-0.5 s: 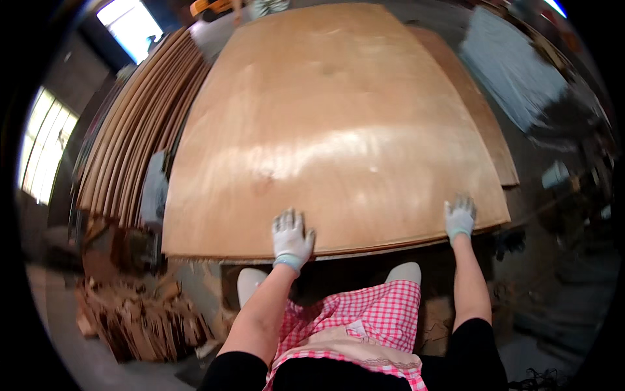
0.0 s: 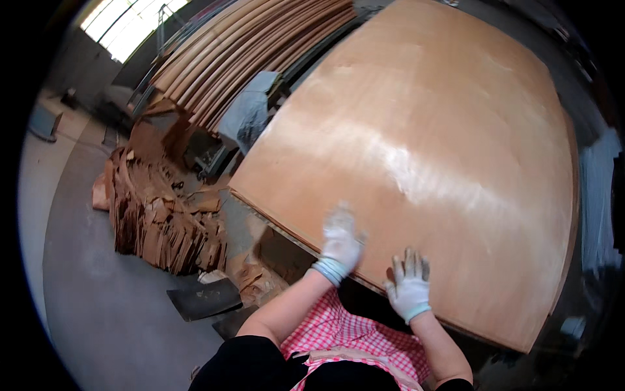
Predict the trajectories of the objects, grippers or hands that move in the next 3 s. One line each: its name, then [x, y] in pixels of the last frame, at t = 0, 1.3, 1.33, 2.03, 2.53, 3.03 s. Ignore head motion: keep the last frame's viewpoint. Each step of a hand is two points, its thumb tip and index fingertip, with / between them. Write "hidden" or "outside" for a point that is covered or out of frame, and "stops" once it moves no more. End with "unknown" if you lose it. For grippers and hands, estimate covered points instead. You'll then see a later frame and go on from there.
large light-brown wood veneer sheet: [420, 156] [420, 156] [420, 156] [423, 125] [433, 124] [442, 135]
left hand: [362, 234]/[347, 209] [273, 203]/[260, 192] [267, 203]/[254, 193] [255, 194]/[251, 193] [265, 198]/[265, 201] [244, 166]/[245, 178]
right hand: [391, 282]/[400, 258] [305, 227]/[310, 207] [306, 226]/[310, 207] [279, 177]/[269, 163] [268, 161]/[259, 151] [362, 262]/[339, 268]

